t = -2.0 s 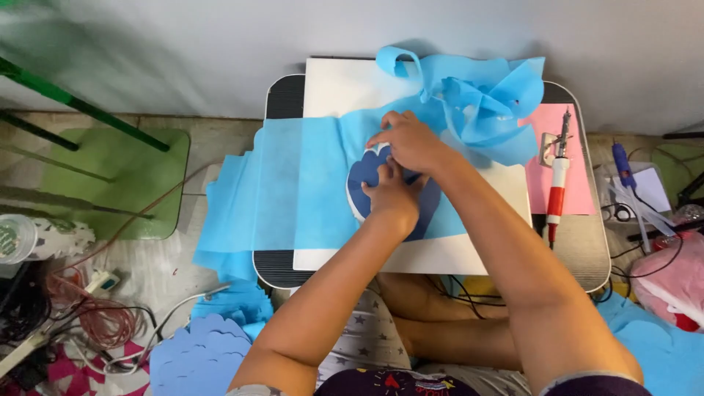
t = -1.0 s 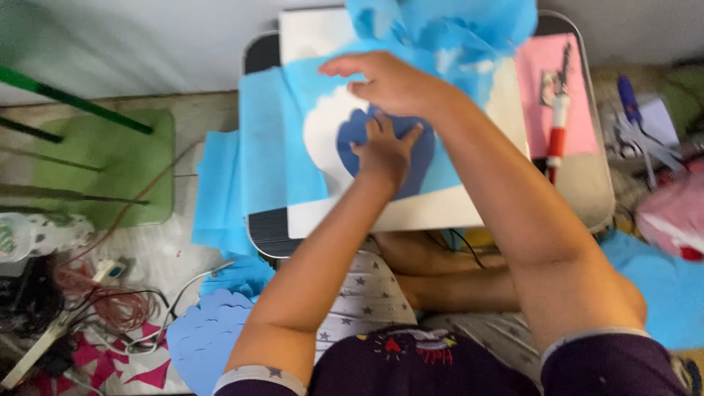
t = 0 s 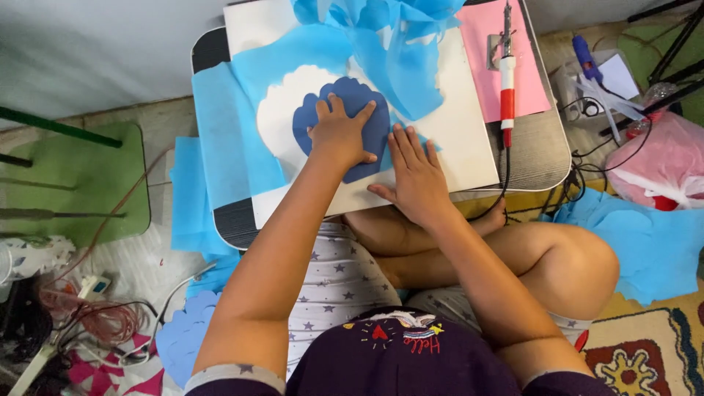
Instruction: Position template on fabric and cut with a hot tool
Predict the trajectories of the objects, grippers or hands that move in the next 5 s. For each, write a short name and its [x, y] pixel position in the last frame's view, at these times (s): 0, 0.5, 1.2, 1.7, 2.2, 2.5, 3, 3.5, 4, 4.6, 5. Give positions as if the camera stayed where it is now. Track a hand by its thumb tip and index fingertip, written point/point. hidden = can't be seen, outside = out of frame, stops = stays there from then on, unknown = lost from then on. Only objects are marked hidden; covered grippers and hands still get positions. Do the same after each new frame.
red and white soldering iron: [507, 75] [507, 75] [536, 91] [449, 200] [514, 151] [554, 171] [437, 186] [433, 176] [425, 174] [416, 176] [410, 183]
right hand: [369, 188]/[391, 137] [529, 102]/[528, 97] [527, 135]/[520, 120] [461, 229]/[471, 214] [487, 192]/[507, 168] [553, 196]/[579, 178] [439, 200]/[454, 194] [439, 183]/[450, 184] [427, 177]/[441, 180] [418, 179]/[429, 184] [411, 190]/[420, 192]

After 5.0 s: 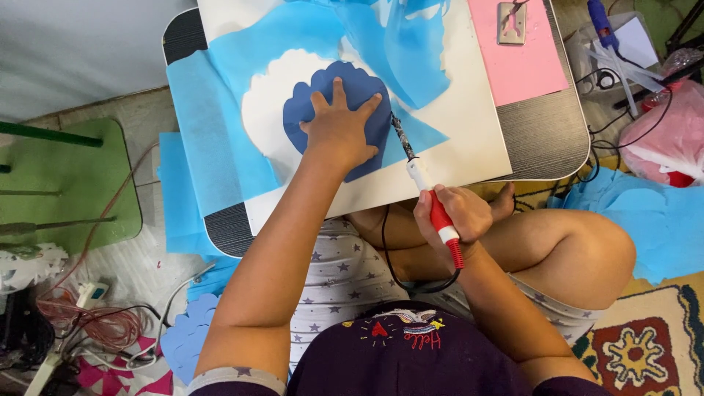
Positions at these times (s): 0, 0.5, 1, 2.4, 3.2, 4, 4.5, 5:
red and white soldering iron: [422, 180] [421, 186] [417, 170] [412, 186] [408, 207] [407, 218] [406, 230] [407, 228]
right hand: [424, 188]/[434, 189] [420, 194]/[428, 198] [417, 179]/[426, 182] [411, 193]/[421, 201] [408, 214]/[418, 223] [409, 227]/[419, 232] [408, 239]/[418, 243] [409, 237]/[419, 242]

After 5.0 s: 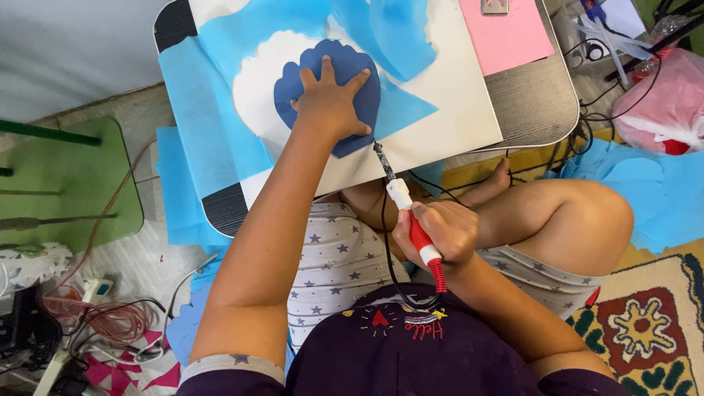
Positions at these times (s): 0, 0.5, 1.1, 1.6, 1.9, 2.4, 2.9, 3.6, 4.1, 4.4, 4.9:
dark blue petal template: [328, 97] [328, 95] [333, 82] [333, 85] [330, 90] [328, 92] [317, 93] [323, 64] stops
red and white soldering iron: [403, 200] [542, 41] outside outside stops
long light blue fabric sheet: [220, 61] [220, 61] [220, 61] [220, 61] [220, 61] [220, 61] [207, 49] [205, 27] stops
triangular light blue fabric scrap: [400, 108] [400, 108] [400, 108] [400, 108] [399, 107] [395, 145] [405, 133] [395, 142] [383, 235] [383, 233] [404, 221]
left hand: [370, 132]/[366, 71] [364, 130]/[359, 74] [361, 128]/[357, 74] [363, 131]/[359, 76] [366, 133]/[361, 77] [362, 132]/[359, 76] [360, 130]/[345, 78] [357, 170]/[342, 121] [343, 177]/[343, 157] [332, 185]/[336, 174] [332, 175]/[336, 164]
right hand: [405, 209]/[416, 214] [504, 79]/[518, 67] [504, 30]/[493, 28] [512, 45]/[492, 32] [378, 163]/[384, 120] [387, 110]/[382, 75] [343, 36]/[314, 35] [394, 181]/[394, 150] [379, 216]/[379, 200] [339, 163]/[331, 107] [411, 249]/[412, 243]

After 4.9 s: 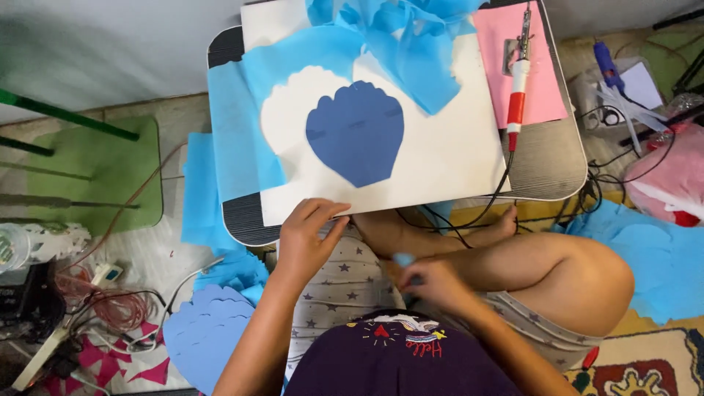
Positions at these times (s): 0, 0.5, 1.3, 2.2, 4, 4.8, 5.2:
dark blue petal template: [355, 132] [355, 137] [360, 166] [356, 151] [404, 155] [499, 64] [344, 136]
long light blue fabric sheet: [257, 82] [257, 82] [257, 82] [257, 82] [273, 93] [311, 125] [283, 106]
left hand: [343, 215]/[349, 206] [373, 194]/[367, 163] [379, 210]/[374, 217] [316, 149]/[320, 145] [326, 174]/[295, 139] [399, 179]/[372, 136] [311, 177]/[321, 162]
right hand: [408, 293]/[410, 287] [585, 213]/[591, 203] [398, 211]/[392, 213] [413, 200]/[407, 214] unknown

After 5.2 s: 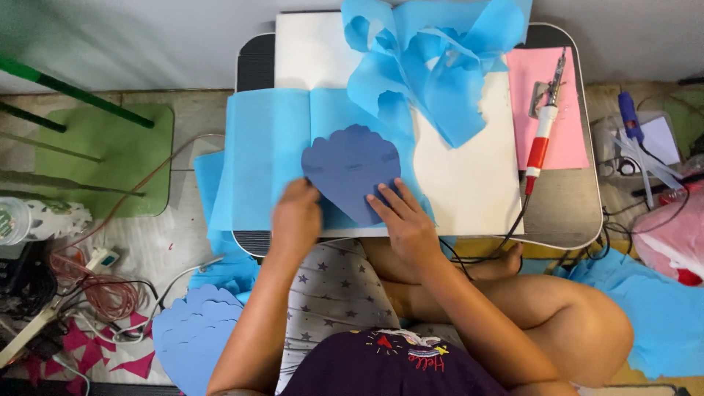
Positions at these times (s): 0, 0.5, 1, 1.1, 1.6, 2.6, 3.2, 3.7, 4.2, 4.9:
dark blue petal template: [352, 172] [351, 158] [352, 150] [352, 150] [352, 150] [352, 150] [352, 150] [352, 150] [352, 150] [357, 133]
long light blue fabric sheet: [303, 132] [303, 132] [303, 132] [303, 132] [303, 132] [303, 132] [303, 132] [303, 132] [303, 132] [300, 106]
left hand: [314, 208]/[326, 193] [312, 182]/[303, 146] [371, 269]/[393, 241] outside outside [273, 311]/[271, 303] unknown
right hand: [384, 211]/[368, 198] [407, 211]/[397, 183] [424, 191]/[419, 168] [424, 186]/[416, 168] [421, 180]/[409, 171] [420, 187]/[410, 179] [407, 180]/[395, 175] [404, 179]/[393, 173] [427, 155]/[415, 143] [426, 33]/[415, 24]

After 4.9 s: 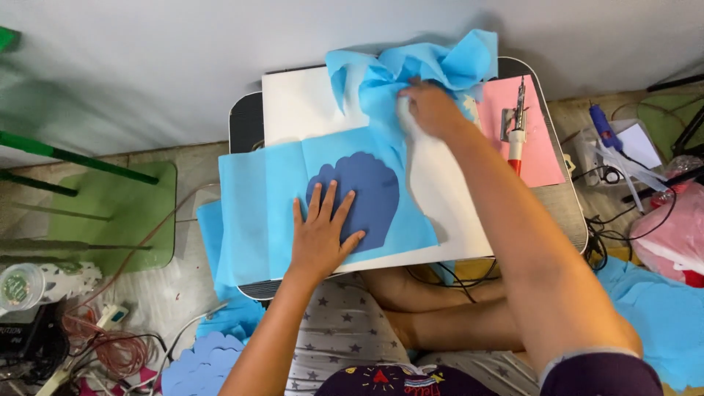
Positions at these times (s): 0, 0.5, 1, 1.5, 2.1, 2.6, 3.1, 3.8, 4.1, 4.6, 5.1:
right hand: [410, 100]/[398, 92] [418, 96]/[399, 98] [389, 134]/[404, 123] [423, 78]/[427, 69] [408, 91]/[423, 83] [381, 119]/[407, 81] [404, 119]/[399, 92] [396, 218]/[389, 188] [385, 247]/[377, 220] [421, 230]/[415, 209] [416, 230]/[413, 225]

